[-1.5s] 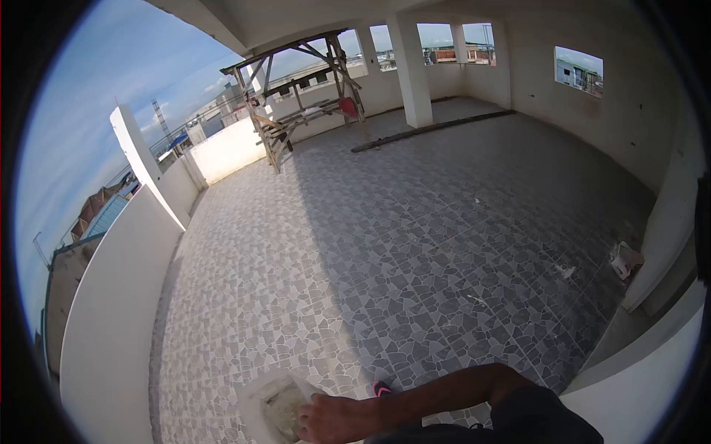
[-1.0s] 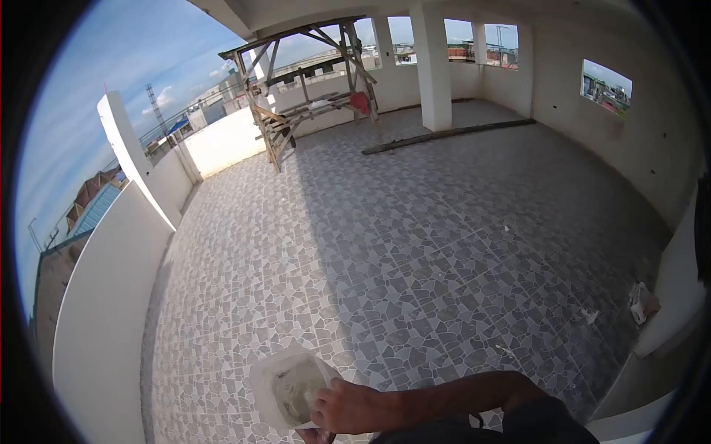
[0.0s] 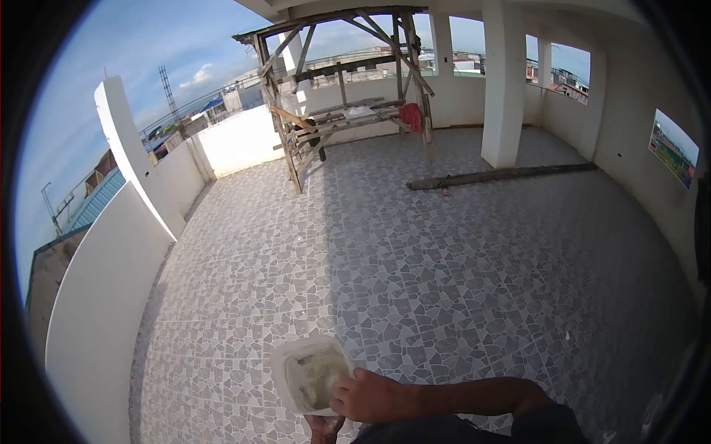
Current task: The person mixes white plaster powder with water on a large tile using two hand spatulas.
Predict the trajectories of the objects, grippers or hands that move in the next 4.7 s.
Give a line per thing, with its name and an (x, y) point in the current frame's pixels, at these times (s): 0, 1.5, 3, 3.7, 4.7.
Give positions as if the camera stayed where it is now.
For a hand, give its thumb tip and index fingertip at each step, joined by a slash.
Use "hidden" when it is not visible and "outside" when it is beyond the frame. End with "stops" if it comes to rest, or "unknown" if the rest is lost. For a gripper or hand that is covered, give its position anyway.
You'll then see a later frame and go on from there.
translucent plastic water container: (313, 375) (359, 123) (374, 94) (370, 95) (367, 100)
left hand: (301, 390)/(320, 375) (351, 134)/(357, 131) (368, 103)/(375, 103) (364, 104)/(371, 103) (364, 109)/(371, 109)
right hand: (351, 406)/(350, 401) (366, 120)/(366, 119) (376, 91)/(375, 89) (372, 90)/(371, 89) (367, 94)/(367, 93)

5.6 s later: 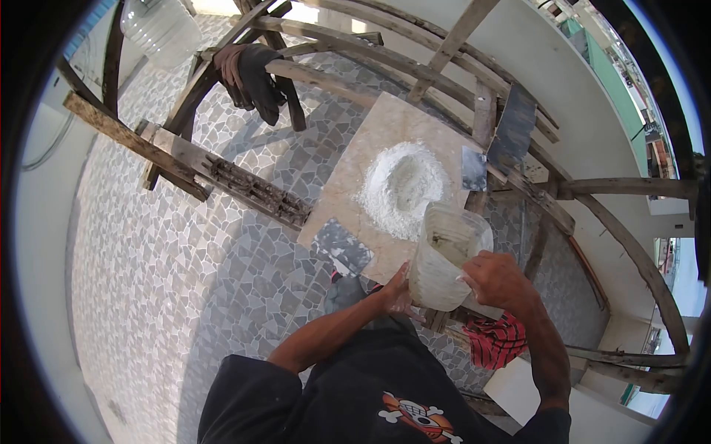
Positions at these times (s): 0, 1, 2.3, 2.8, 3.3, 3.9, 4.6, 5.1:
left hand: (408, 258)/(435, 277) (316, 252)/(336, 269) (258, 182)/(267, 194) (258, 183)/(271, 199) (258, 183)/(269, 204) (260, 183)/(264, 201) stops

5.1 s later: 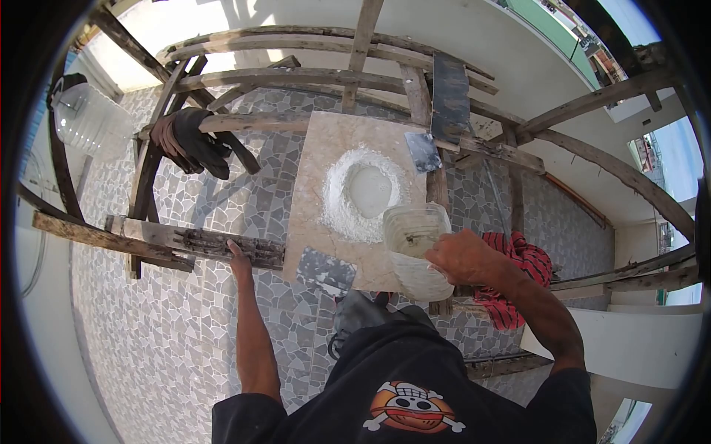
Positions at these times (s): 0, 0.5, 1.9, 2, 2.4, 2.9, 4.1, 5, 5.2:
translucent plastic water container: (418, 250) (417, 250) (475, 241) (486, 242) (501, 253) (486, 260) (476, 273) stops
left hand: (231, 239)/(240, 251) (231, 241)/(241, 250) (229, 240)/(240, 253) (229, 240)/(239, 252) (227, 240)/(237, 251) (230, 242)/(240, 257) (246, 271)/(246, 274) (400, 297)/(423, 275) (443, 312)/(457, 286)
right hand: (441, 268)/(442, 260) (441, 268)/(441, 260) (494, 256)/(499, 253) (503, 255)/(507, 252) (515, 264)/(520, 263) (488, 277)/(493, 279) (460, 301)/(470, 297) (534, 301)/(519, 297) (536, 311)/(522, 308)

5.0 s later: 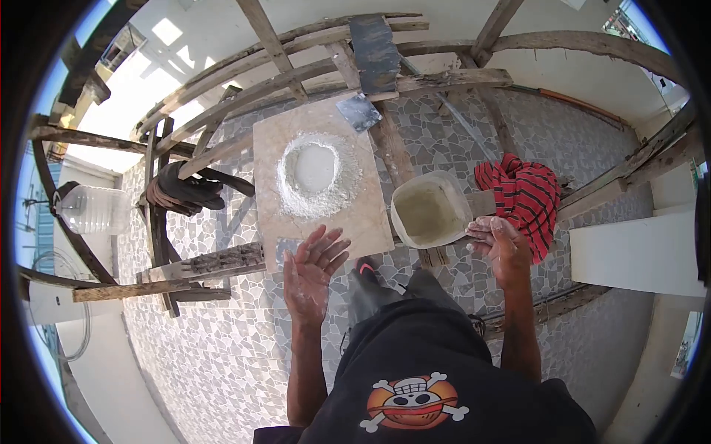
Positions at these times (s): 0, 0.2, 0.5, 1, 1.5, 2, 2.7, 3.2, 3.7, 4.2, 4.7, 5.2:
red striped cloth: (523, 201) (523, 201) (523, 201) (523, 201) (523, 201) (523, 201) (520, 208) (522, 214) (529, 217) (525, 207) (528, 219) (517, 203)
left hand: (282, 252)/(322, 227) (322, 257)/(360, 228) (364, 266)/(394, 236) (389, 262)/(410, 235) (400, 257)/(409, 233) (402, 262)/(407, 247) (455, 279)/(454, 280) (465, 281)/(461, 282) (533, 279)/(527, 250) (548, 266)/(541, 262) (492, 296)/(488, 293) (321, 295)/(319, 290)
right hand: (499, 220)/(481, 221) (512, 233)/(496, 234) (527, 245)/(513, 245) (539, 246)/(526, 247) (530, 252)/(522, 251) (503, 297)/(497, 300) (533, 248)/(535, 248) (540, 263)/(541, 264) (551, 260)/(552, 262) (558, 256)/(554, 252) (553, 251)/(550, 245) (512, 246)/(510, 236)

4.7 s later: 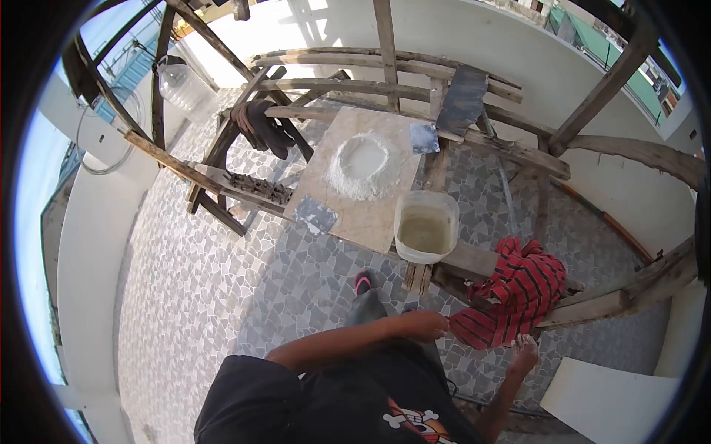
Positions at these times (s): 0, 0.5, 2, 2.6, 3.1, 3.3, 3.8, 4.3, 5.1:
small metal hand spatula: (424, 138) (424, 138) (424, 138) (424, 138) (424, 138) (424, 138) (424, 138) (424, 138) (337, 135)
red striped cloth: (515, 292) (504, 265) stops
left hand: (442, 336)/(441, 333) (308, 245)/(310, 243) (294, 169)/(293, 167) (296, 171)/(295, 169) (294, 169)/(294, 167) (292, 167)/(291, 166) (291, 167)/(289, 163) (325, 164)/(323, 149) (274, 267)/(274, 265)
right hand: (527, 340)/(527, 335) (483, 296)/(486, 288) (403, 254)/(425, 231) (403, 256)/(426, 231) (420, 246)/(443, 218) (435, 219)/(453, 196) (440, 145)/(452, 154) (435, 141)/(439, 144) (345, 131)/(348, 126)

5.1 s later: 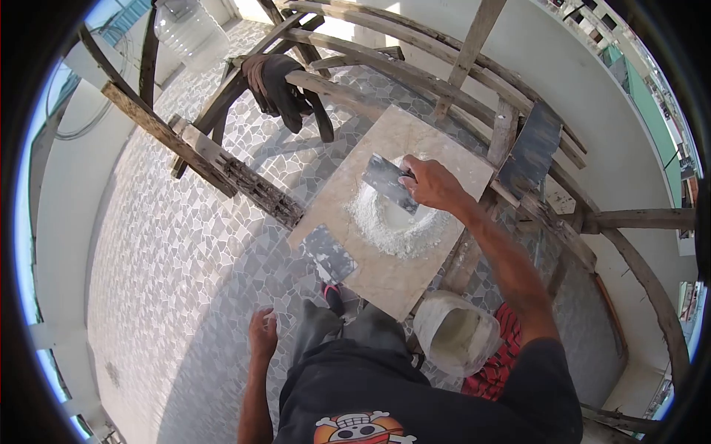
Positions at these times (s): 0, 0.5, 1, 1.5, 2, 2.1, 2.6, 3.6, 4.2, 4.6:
small metal hand spatula: (390, 182) (386, 180) (405, 174) (383, 147) (371, 166) (378, 164) (415, 156) (464, 175) (448, 177) (464, 170)
left hand: (272, 317)/(272, 311) (264, 353)/(266, 355) (266, 345)/(269, 347) (268, 349)/(271, 352) (275, 367)/(278, 372) (276, 367)/(279, 374) (268, 351)/(271, 354) (267, 352)/(271, 353) unknown
right hand: (404, 182)/(409, 172) (394, 180)/(396, 167) (415, 173)/(421, 162) (409, 141)/(396, 133) (387, 147)/(374, 149) (394, 147)/(381, 149) (437, 152)/(420, 145) (475, 174)/(477, 168) (459, 181)/(461, 167) (472, 170)/(475, 158)

